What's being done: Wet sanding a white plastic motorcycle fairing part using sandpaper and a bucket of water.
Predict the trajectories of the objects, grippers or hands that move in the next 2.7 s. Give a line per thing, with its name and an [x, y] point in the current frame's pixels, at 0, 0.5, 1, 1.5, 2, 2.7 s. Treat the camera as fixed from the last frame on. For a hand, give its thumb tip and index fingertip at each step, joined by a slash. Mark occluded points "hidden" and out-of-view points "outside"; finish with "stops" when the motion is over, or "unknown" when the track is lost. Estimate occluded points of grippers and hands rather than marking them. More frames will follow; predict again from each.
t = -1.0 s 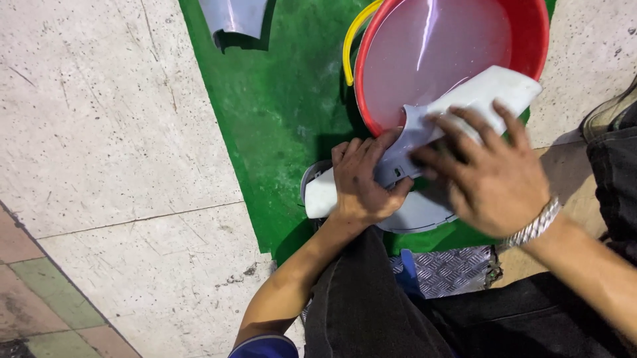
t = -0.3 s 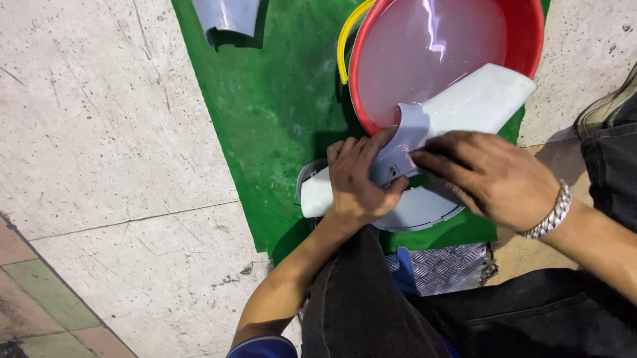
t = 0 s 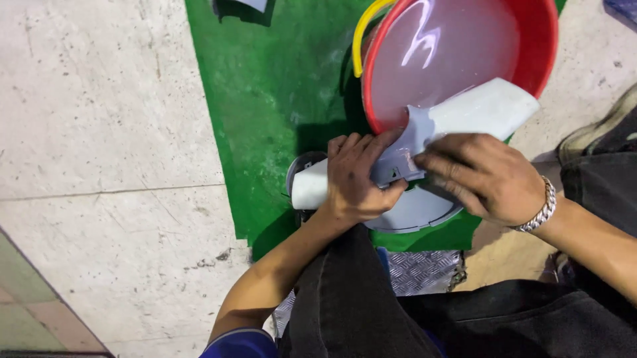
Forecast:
small dark piece of sandpaper: [438, 159] [429, 164] [424, 172] [427, 162] [444, 147] [434, 169]
right hand: [440, 180]/[421, 157] [439, 190]/[418, 171] [438, 193]/[412, 181] [441, 189]/[417, 169] [447, 178]/[421, 160] [445, 192]/[414, 177]

